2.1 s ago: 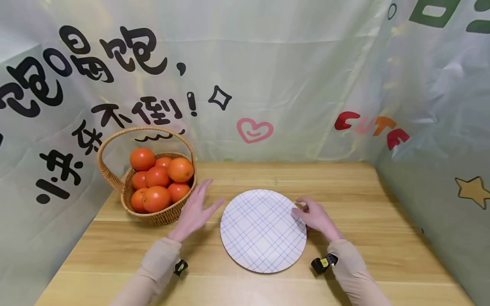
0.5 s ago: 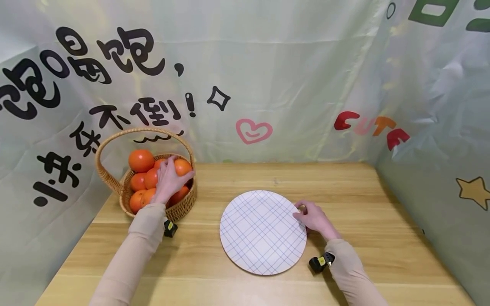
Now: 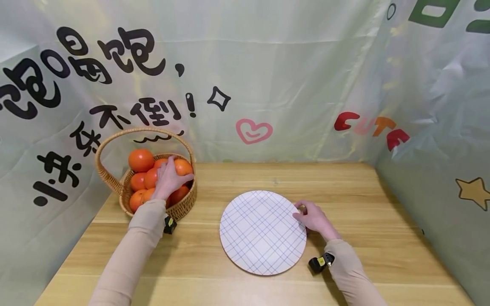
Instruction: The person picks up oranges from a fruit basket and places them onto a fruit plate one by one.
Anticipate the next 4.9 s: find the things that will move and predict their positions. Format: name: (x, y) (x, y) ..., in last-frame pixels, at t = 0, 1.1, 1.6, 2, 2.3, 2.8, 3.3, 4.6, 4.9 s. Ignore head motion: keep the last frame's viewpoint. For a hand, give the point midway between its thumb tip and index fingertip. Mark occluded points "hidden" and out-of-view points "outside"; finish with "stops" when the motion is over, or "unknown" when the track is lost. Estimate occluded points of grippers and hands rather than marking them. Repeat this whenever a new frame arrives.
small orange: (181, 171) (180, 171) (180, 170) (183, 173) (189, 174) (203, 182) (212, 186) (236, 199) (240, 201)
left hand: (187, 165) (188, 165) (189, 165) (194, 166) (199, 167) (211, 173) (224, 190) (245, 201) (247, 202)

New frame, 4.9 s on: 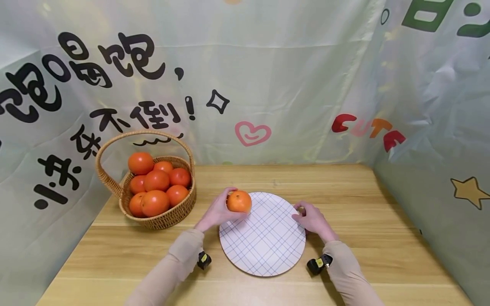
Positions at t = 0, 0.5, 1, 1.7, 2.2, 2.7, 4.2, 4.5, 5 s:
left hand: (246, 203) (250, 206) (251, 206) (251, 206) (250, 207) (250, 207) (233, 197) (220, 193) (198, 189)

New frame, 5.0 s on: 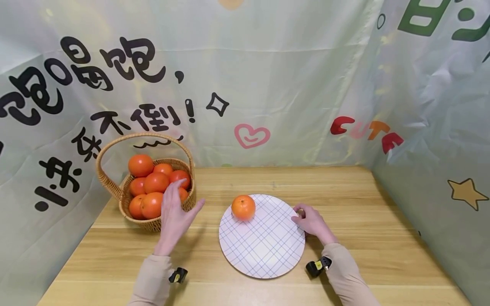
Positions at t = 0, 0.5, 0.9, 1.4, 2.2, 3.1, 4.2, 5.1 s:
large orange: (155, 206) (155, 206) (155, 206) (155, 206) (156, 204) (158, 200) (176, 197) (198, 206)
left hand: (198, 191) (180, 190) (174, 191) (169, 194) (166, 196) (166, 194) (185, 194) (205, 202)

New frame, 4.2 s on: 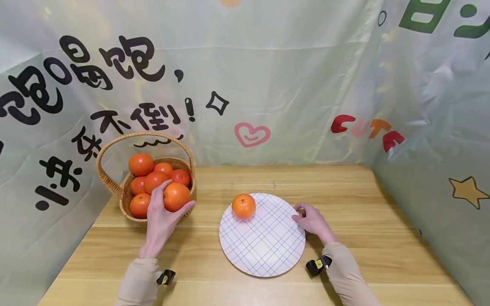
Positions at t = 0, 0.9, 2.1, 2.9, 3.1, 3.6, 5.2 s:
large orange: (176, 196) (198, 206) (221, 223) (226, 226) (227, 227) (229, 227) (233, 227)
left hand: (185, 193) (205, 201) (230, 222) (235, 226) (236, 226) (238, 226) (242, 228)

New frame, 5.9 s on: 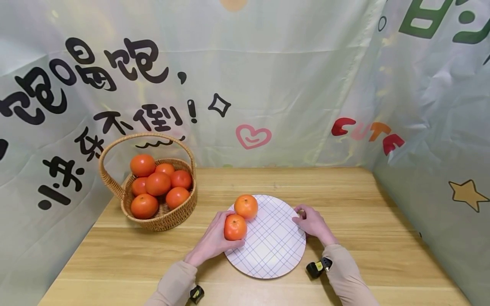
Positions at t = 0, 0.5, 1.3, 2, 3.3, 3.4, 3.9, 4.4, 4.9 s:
left hand: (244, 229) (244, 228) (243, 228) (243, 227) (159, 179) stops

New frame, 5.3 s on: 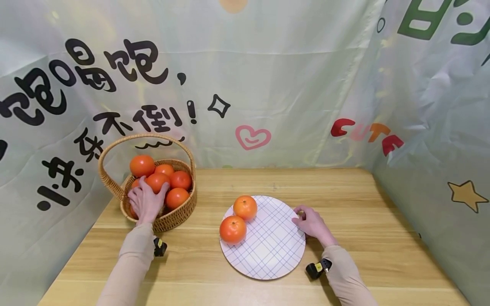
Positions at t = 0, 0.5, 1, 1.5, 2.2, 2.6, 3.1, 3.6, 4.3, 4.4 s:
large orange: (158, 185) (158, 185) (157, 184) (157, 182) (164, 181) (171, 186) (181, 190) (207, 199) (227, 208) (229, 209)
left hand: (157, 180) (158, 180) (158, 178) (158, 178) (168, 176) (175, 178) (180, 177) (210, 192) (235, 203) (238, 205)

